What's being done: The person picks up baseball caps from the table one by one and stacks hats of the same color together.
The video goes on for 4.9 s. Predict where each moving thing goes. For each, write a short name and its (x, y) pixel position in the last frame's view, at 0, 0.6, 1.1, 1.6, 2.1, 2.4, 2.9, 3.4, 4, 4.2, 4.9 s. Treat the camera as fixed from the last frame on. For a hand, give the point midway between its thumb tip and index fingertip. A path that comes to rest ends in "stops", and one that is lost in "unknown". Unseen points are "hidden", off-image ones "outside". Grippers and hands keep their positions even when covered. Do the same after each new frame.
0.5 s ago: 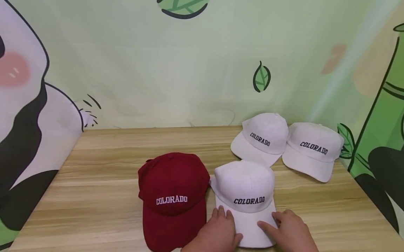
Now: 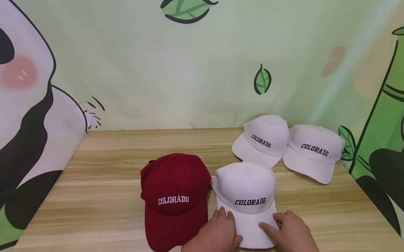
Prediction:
left hand: (230, 218) (230, 196) (234, 156) (240, 142) (238, 132) (236, 135) (234, 136) (232, 142) (234, 145) stops
right hand: (259, 214) (268, 194) (272, 172) (270, 163) (269, 160) (268, 160) (264, 160) (263, 161) (262, 160) (264, 156) (276, 152)

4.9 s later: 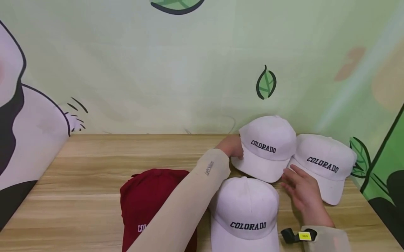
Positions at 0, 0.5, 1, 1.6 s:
white COLORADO baseball cap: (265, 148) (272, 145) (280, 134) (280, 132)
left hand: (235, 153) (239, 149) (243, 143) (242, 142)
right hand: (279, 163) (279, 162) (288, 151) (291, 148)

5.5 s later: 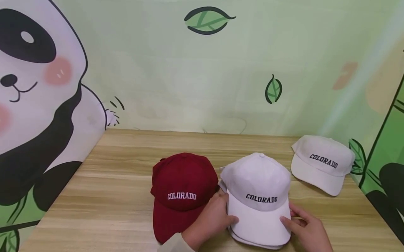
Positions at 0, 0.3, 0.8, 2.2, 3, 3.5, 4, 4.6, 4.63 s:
left hand: (230, 205) (229, 209) (227, 212) (229, 206) (263, 213) (283, 208) (298, 190) (309, 178) unknown
right hand: (274, 203) (272, 206) (269, 209) (276, 207) (291, 191) (299, 186) (317, 175) (324, 172) unknown

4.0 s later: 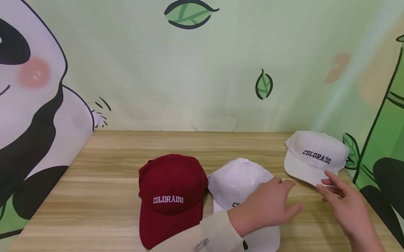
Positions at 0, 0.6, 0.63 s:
left hand: (287, 190) (299, 176) unknown

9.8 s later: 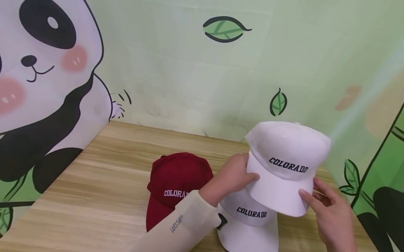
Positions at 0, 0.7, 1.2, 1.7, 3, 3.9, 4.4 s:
white COLORADO baseball cap: (287, 167) (272, 169) (267, 173) (259, 180) (252, 205) (247, 210) hidden
left hand: (250, 166) (238, 171) (232, 174) (227, 178) (221, 206) (216, 213) unknown
right hand: (295, 179) (283, 180) (278, 183) (271, 188) (263, 213) (258, 219) unknown

